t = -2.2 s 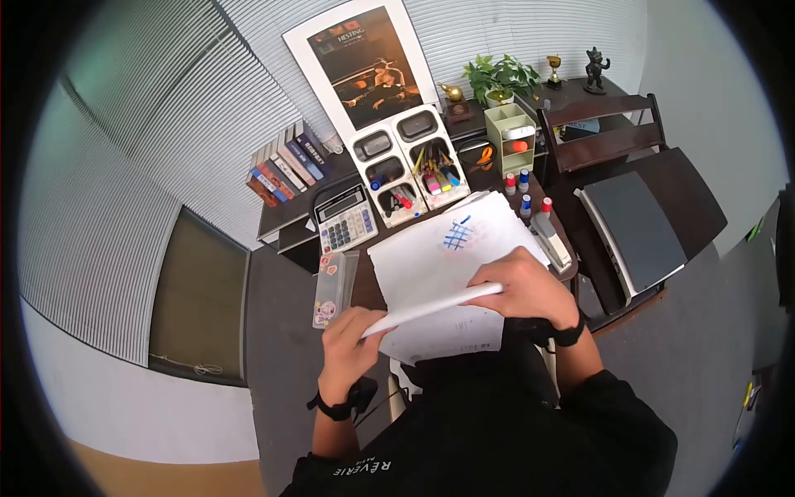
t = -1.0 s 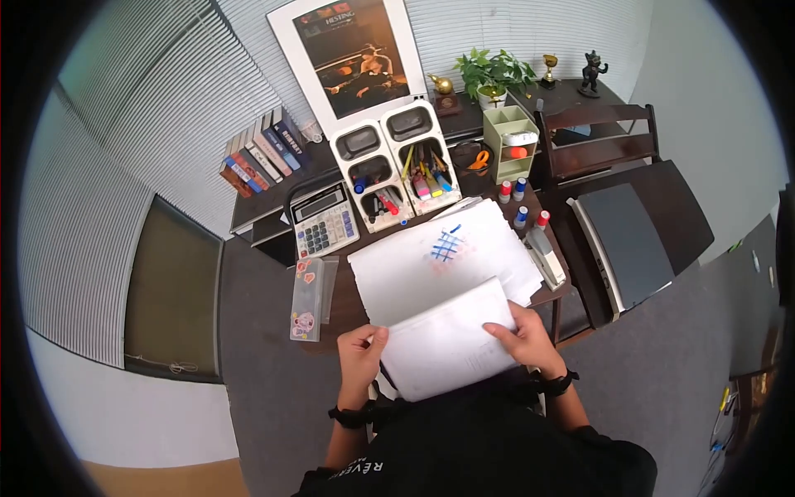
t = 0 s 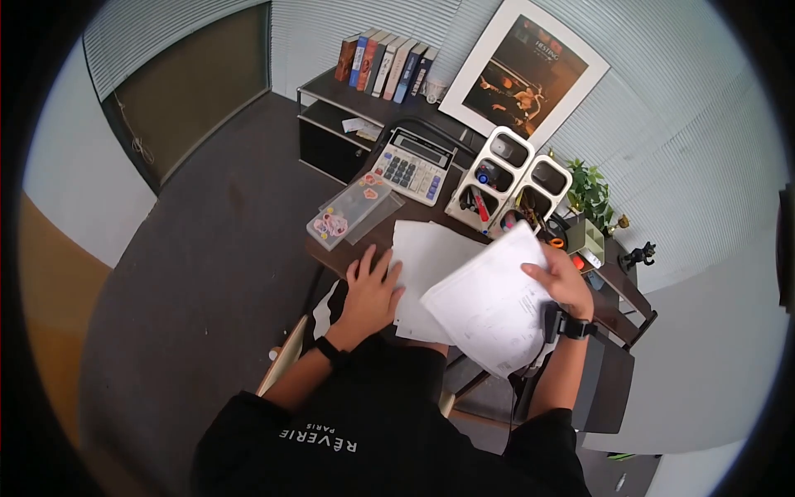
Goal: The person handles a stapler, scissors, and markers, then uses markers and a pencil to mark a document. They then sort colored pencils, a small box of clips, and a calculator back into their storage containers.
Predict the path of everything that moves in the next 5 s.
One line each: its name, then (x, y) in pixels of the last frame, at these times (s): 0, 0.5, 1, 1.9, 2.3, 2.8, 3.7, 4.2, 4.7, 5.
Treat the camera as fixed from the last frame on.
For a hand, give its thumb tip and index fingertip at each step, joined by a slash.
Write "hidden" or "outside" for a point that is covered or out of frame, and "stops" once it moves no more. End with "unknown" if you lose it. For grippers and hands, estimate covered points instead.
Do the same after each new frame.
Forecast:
stack of printed white papers: (492, 301) (464, 283) (477, 290) (498, 302) (460, 299) (453, 294) (470, 309) (476, 313) (476, 309) (479, 315)
left hand: (398, 289)/(398, 265) (424, 277)/(418, 255) (424, 263)/(420, 257) (447, 300)/(449, 279) (424, 258)/(425, 248) (423, 247)/(414, 241) (517, 293)/(520, 289) (525, 304)/(528, 299) (530, 292)/(532, 288) (528, 303)/(530, 302)
right hand: (524, 267)/(522, 253) (465, 252)/(467, 237) (532, 317)/(548, 301) (552, 316)/(547, 308) (533, 326)/(534, 316) (507, 310)/(506, 314) (511, 333)/(511, 331) (518, 327)/(509, 333) stops

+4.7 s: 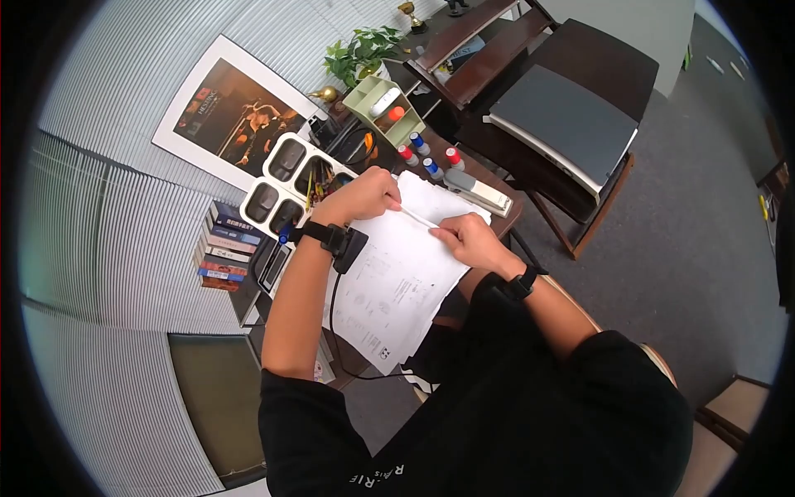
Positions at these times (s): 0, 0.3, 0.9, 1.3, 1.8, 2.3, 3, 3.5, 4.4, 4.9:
left hand: (396, 208)/(394, 202) (408, 213)/(409, 209) (424, 216)/(424, 213) (412, 218)/(411, 212) (401, 210)/(399, 204) (392, 209)/(388, 205) (379, 215)/(377, 208) (374, 219)/(372, 207) (350, 225)/(345, 217) (344, 228)/(338, 222)

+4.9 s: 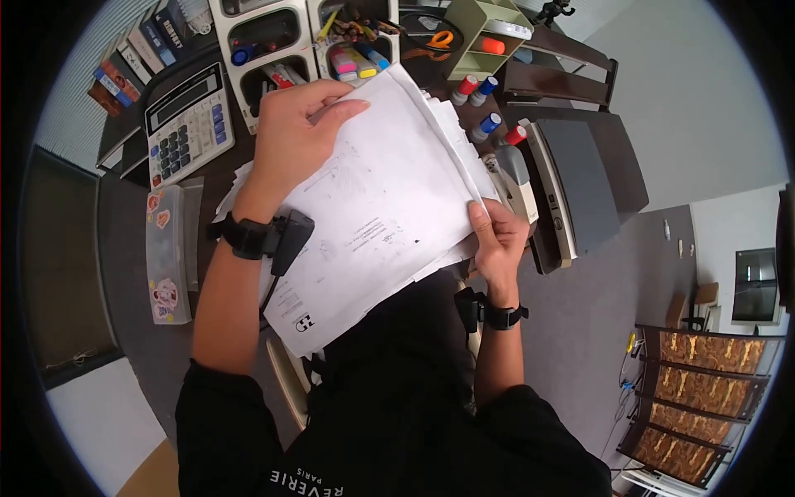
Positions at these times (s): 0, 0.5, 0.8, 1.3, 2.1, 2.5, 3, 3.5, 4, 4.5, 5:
stack of printed white papers: (360, 209) (374, 197) (362, 212) (348, 242) (348, 216) stops
left hand: (360, 107)/(354, 92) (315, 118)/(308, 111) (301, 145)/(296, 138) (374, 230)/(391, 180) (373, 211)/(390, 177) (349, 146)/(354, 138) (240, 128)/(238, 107) (178, 275)/(130, 226) (191, 299)/(144, 269) (188, 286)/(145, 256) (180, 302)/(144, 270)
right hand: (472, 205)/(462, 203) (499, 198)/(487, 190) (496, 198)/(485, 189) (435, 238)/(432, 200) (417, 231)/(425, 178) (422, 229)/(431, 180) (431, 231)/(441, 188) stops

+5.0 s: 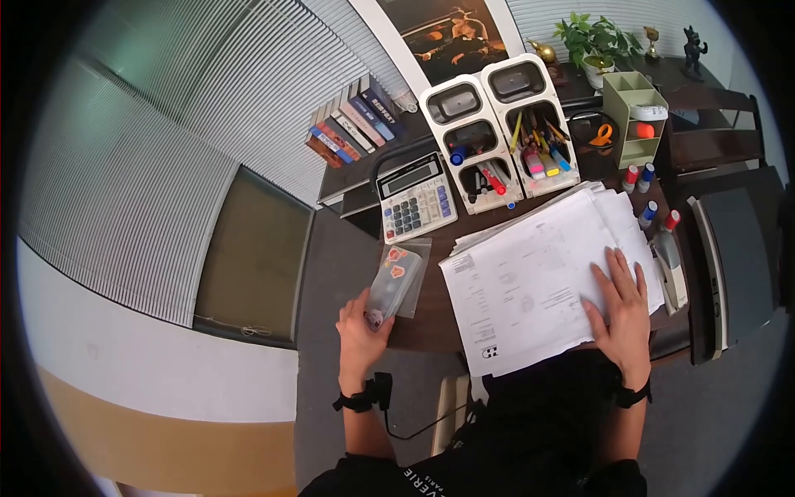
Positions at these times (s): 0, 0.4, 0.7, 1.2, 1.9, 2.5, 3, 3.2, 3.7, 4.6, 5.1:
clear plastic case with stickers: (390, 287) (402, 262) (402, 218) (407, 190) (407, 192) (412, 187) (530, 270) (570, 271) (549, 270) (550, 268) (553, 264)
left hand: (389, 319)/(368, 290) (384, 294)/(376, 255) (384, 247)/(379, 208) (388, 217)/(381, 176) (411, 270)/(399, 254) (400, 213)/(401, 174) (496, 292)/(515, 250) (531, 293)/(559, 250) (529, 291)/(550, 249) (519, 258)/(528, 230) (518, 231)/(516, 226)
right hand: (590, 302)/(601, 269) (590, 302)/(600, 270) (591, 304)/(601, 270) (592, 306)/(602, 272) (594, 306)/(605, 271) (594, 307)/(605, 274) (598, 303)/(608, 272) (609, 309)/(619, 277) (561, 297)/(560, 268) (612, 281)/(618, 261) (598, 291)/(602, 271)

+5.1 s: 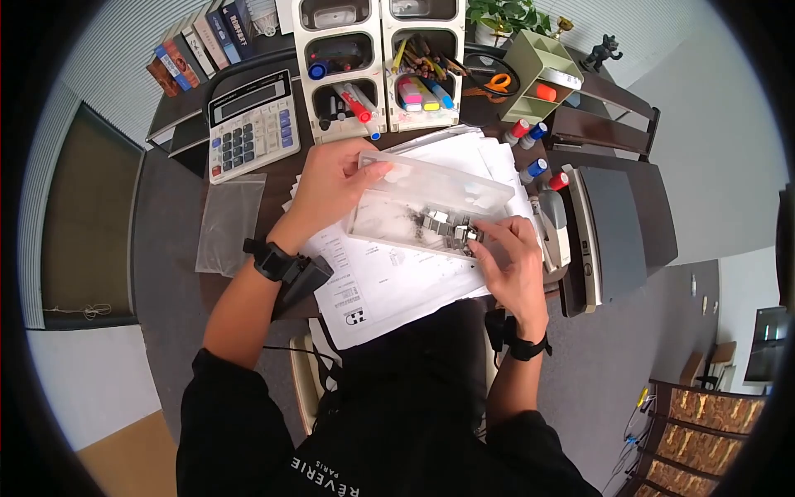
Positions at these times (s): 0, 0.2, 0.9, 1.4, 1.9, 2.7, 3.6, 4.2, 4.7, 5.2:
clear plastic case with stickers: (426, 211) (423, 207) (431, 200) stops
small strip of metal staples: hidden hidden hidden hidden hidden hidden (441, 222) (442, 226) (445, 226) (462, 222)
left hand: (384, 169)/(380, 163) (386, 168)/(381, 159) (390, 184)/(399, 175) (395, 219)/(403, 207) (403, 224)/(410, 215) (415, 209)/(424, 202) (420, 222)/(432, 215) (423, 230)/(433, 218) (420, 233)/(433, 221) (414, 207)/(425, 197)
right hand: (480, 245)/(487, 224) (465, 242)/(471, 220) (473, 225)/(476, 217) (472, 231)/(475, 219) (465, 236)/(469, 220) (464, 239)/(460, 217) (449, 234)/(455, 216) (450, 235)/(452, 221) (452, 236)/(455, 221) (466, 229)/(471, 217)

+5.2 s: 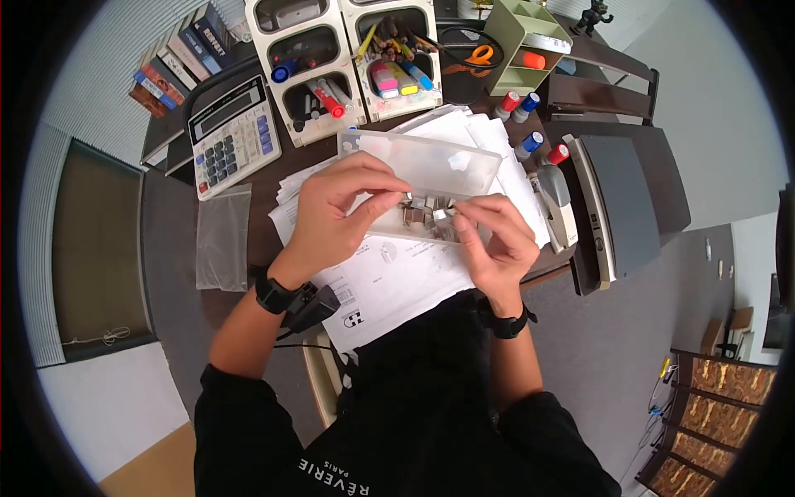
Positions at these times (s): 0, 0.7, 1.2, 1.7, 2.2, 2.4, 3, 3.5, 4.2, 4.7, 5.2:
clear plastic case with stickers: (417, 188) (421, 195) (434, 194) (429, 218) (431, 224) (433, 221) (359, 254) (218, 255) (231, 275) stops
white desktop calculator: (234, 138) (234, 138) (234, 138) (234, 138) (234, 138) (234, 138) (234, 138) (234, 138) (231, 139) (157, 150) (413, 187)
left hand: (396, 201)/(406, 189) (365, 172)/(370, 157) (349, 145)/(356, 126) (389, 218)/(403, 189) (416, 247)/(433, 189) (416, 250)/(436, 187) (327, 288)/(316, 233) (220, 271)/(188, 254) (203, 119)/(204, 128) (101, 143)/(114, 141) (353, 134)/(364, 129)
right hand: (456, 219)/(460, 206) (485, 209)/(486, 195) (514, 199)/(526, 166) (495, 207)/(485, 195) (453, 225)/(447, 213) (453, 227)/(451, 212) (455, 224)/(453, 211) (454, 226)/(452, 213) (460, 227)/(458, 217) (460, 231)/(459, 222) (514, 215)/(517, 201)

